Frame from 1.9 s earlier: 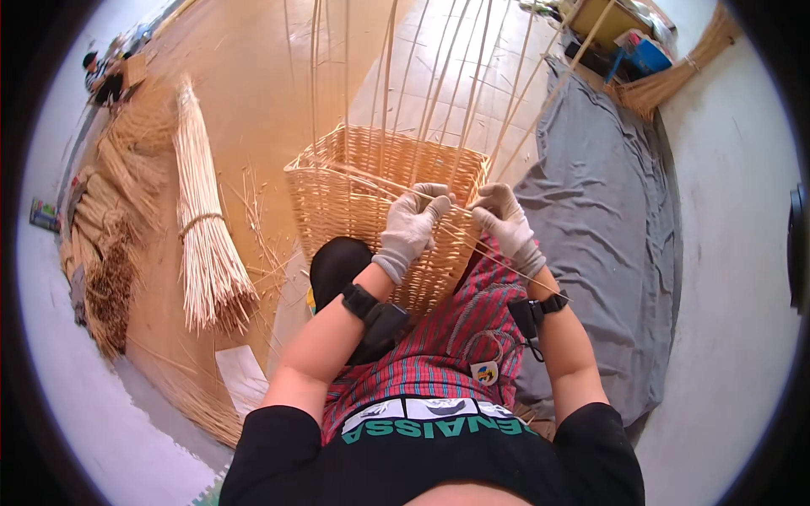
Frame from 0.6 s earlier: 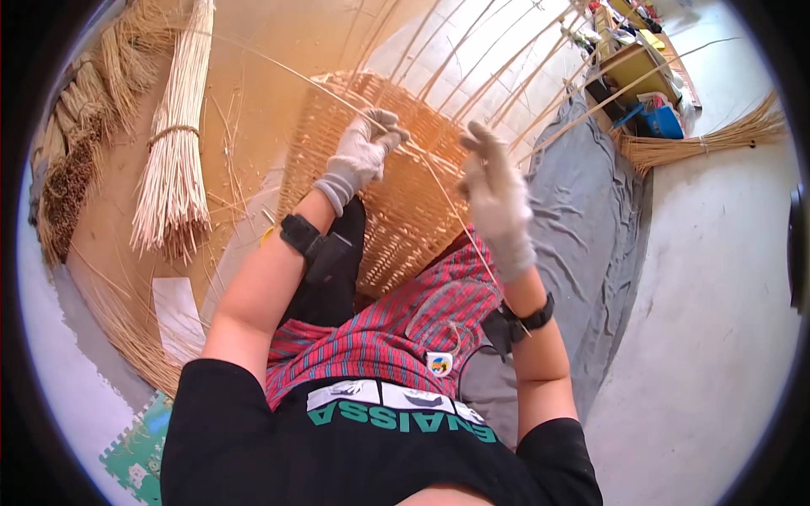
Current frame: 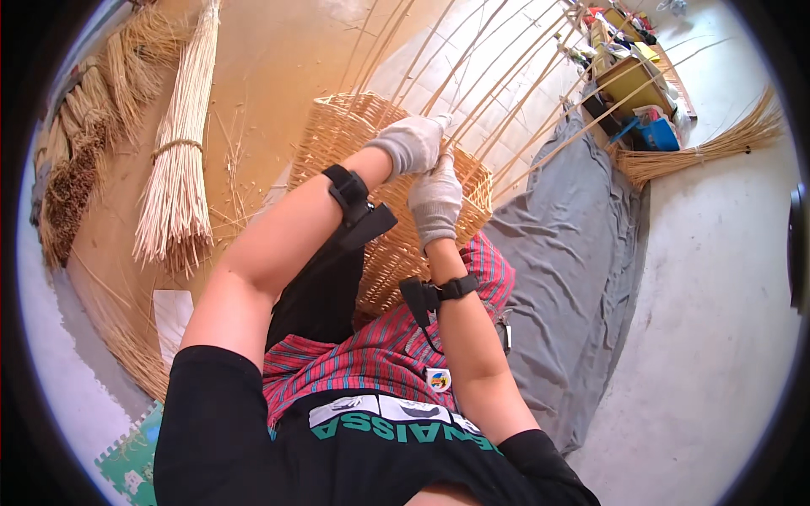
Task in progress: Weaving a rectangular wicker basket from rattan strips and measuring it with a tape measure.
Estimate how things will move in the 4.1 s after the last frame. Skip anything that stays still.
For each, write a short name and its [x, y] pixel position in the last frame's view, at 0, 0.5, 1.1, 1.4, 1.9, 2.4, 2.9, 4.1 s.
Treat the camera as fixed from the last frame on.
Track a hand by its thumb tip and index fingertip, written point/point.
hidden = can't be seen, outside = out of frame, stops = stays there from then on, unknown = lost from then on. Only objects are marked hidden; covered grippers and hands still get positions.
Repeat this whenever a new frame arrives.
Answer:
rectangular wicker basket: [386, 202] [374, 200] [396, 207] [394, 191] [394, 189] [410, 186] [428, 214] [452, 205]
thin rattan weaving strip: [448, 142] [443, 145] [523, 230] [524, 215] [522, 221] [501, 204] [491, 168] [478, 135]
left hand: [439, 150]/[449, 115] [450, 154]/[448, 155] [459, 180]/[459, 154] [481, 232]/[484, 189] [484, 226]/[483, 195] [472, 214]/[468, 192] [417, 187]/[409, 164] [433, 169]/[465, 128]
right hand: [428, 169]/[452, 147] [460, 135]/[512, 110] [513, 211]/[510, 212] [504, 195]/[502, 198] [508, 212]/[500, 206] [502, 199]/[499, 195] [490, 169]/[486, 163] [499, 79]/[494, 57]

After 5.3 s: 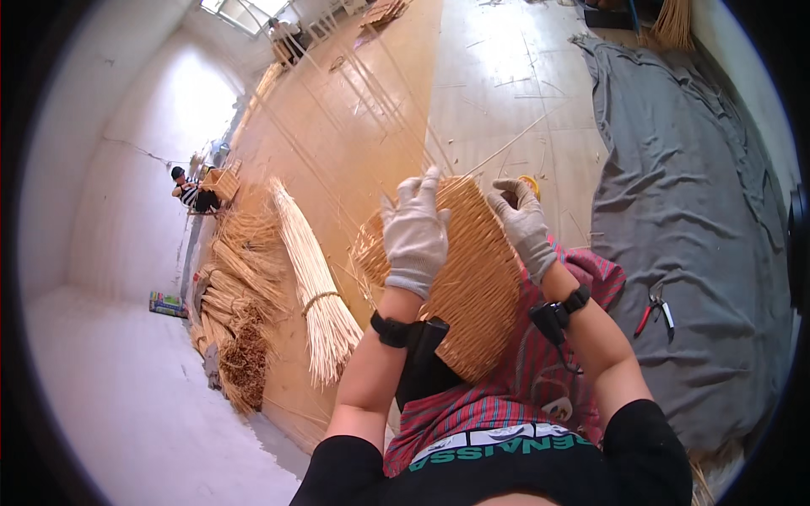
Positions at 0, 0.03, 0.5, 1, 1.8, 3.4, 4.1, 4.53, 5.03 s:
rectangular wicker basket: [445, 272] [445, 274] [442, 267] [442, 266] [429, 272] [429, 296] [436, 277] [440, 291] [442, 257]
blue tape measure: hidden hidden hidden hidden hidden hidden hidden [427, 202] [495, 310]
thin rattan weaving strip: [481, 164] [481, 164] [504, 167] [457, 140] hidden hidden hidden hidden hidden
left hand: [442, 205]/[437, 178] [439, 201]/[433, 177] [449, 204]/[445, 196] [450, 205]/[451, 197] [483, 231]/[462, 209] [360, 239]/[356, 248] [369, 237]/[355, 219] [377, 249]/[362, 227] [374, 198]/[359, 179]
right hand: [485, 196]/[490, 185] [490, 191]/[495, 181] [471, 187]/[477, 179] [450, 153]/[430, 157] [509, 231]/[499, 234] [393, 257]/[382, 221] [545, 417]/[535, 406] [415, 211]/[424, 191] [489, 311]/[501, 295]

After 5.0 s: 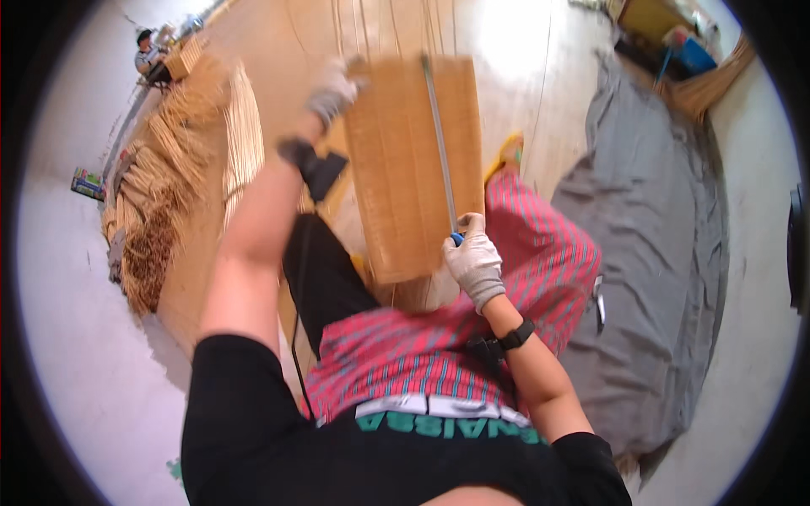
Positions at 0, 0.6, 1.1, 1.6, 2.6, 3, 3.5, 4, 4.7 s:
rectangular wicker basket: [413, 167] [389, 163] [414, 158] [418, 152] [420, 154] [436, 175] [403, 179] [403, 169] [394, 177]
blue tape measure: [457, 239] [445, 275] [436, 304] [437, 302] [442, 293] [475, 272] [474, 254] [463, 258] [476, 229]
left hand: [368, 80]/[359, 58] [344, 72]/[335, 53] [367, 78]/[358, 58] [373, 71]/[353, 43] [373, 61]/[359, 43] [403, 91]/[396, 69] [456, 155]/[462, 132] [481, 136]/[471, 113] [475, 126]/[465, 105]
right hand: [451, 237]/[467, 226] [441, 266]/[447, 274] [431, 281]/[433, 286] [431, 275]/[431, 280] [435, 264]/[437, 266] [488, 239]/[479, 246] [483, 231]/[472, 235] [473, 228]/[460, 238] [489, 202]/[474, 213]

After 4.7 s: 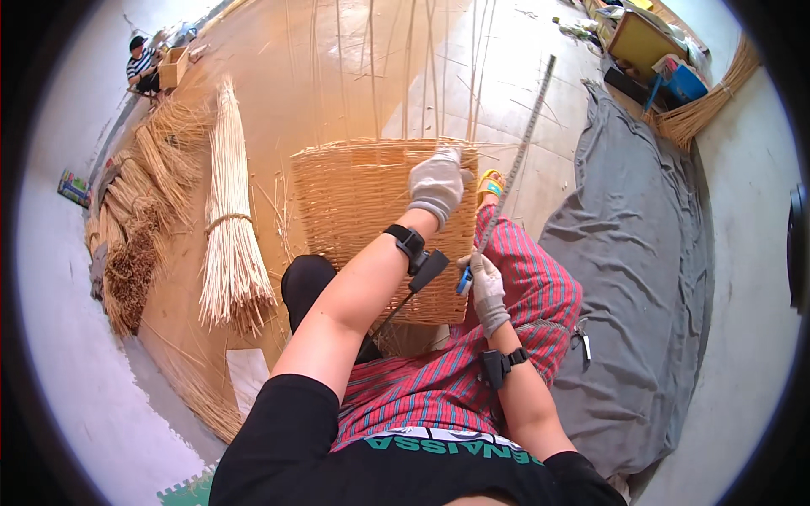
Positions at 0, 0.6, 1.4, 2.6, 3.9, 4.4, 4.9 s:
rectangular wicker basket: [383, 225] [416, 224] [425, 218] [433, 211] [428, 211] [426, 211] [435, 215]
blue tape measure: [464, 280] [483, 282] [480, 264] [455, 319] [450, 328] [448, 327] hidden
left hand: [468, 176]/[460, 152] [503, 185]/[498, 159] [377, 252]/[349, 238] [375, 243]/[354, 239] [374, 242]/[347, 236] [378, 244]/[348, 239] [378, 273]/[346, 267]
right hand: [479, 252]/[463, 263] [497, 257]/[491, 252] [490, 238]/[477, 250] [462, 296]/[449, 305] [450, 307]/[444, 317] [452, 303]/[446, 311] [506, 166]/[514, 145]

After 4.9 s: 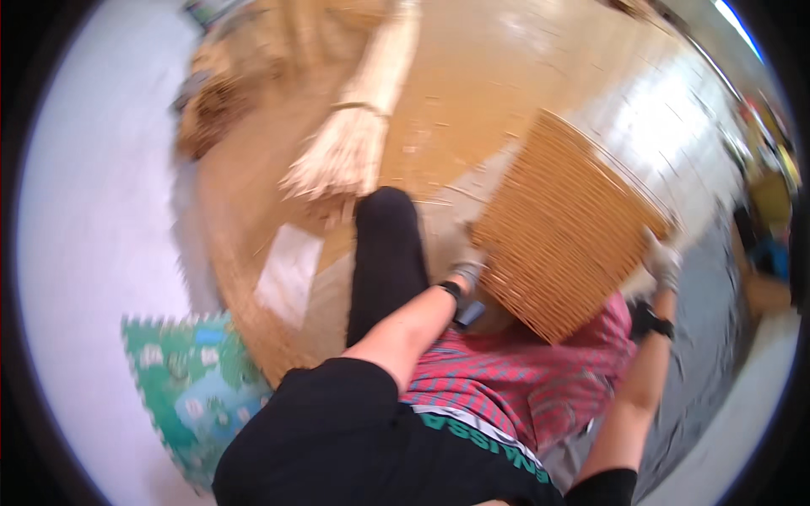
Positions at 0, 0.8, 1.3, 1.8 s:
rectangular wicker basket: [570, 228] [565, 257] [584, 253] [585, 261]
few loose rattan strips: hidden [276, 294] [310, 301] [300, 311]
left hand: [488, 245]/[461, 221] [276, 324]/[271, 329] [339, 321]/[334, 318] [332, 337]/[331, 335]
right hand: [645, 226]/[659, 213] [633, 323]/[652, 310] [649, 317]/[674, 297] [644, 332]/[671, 313]

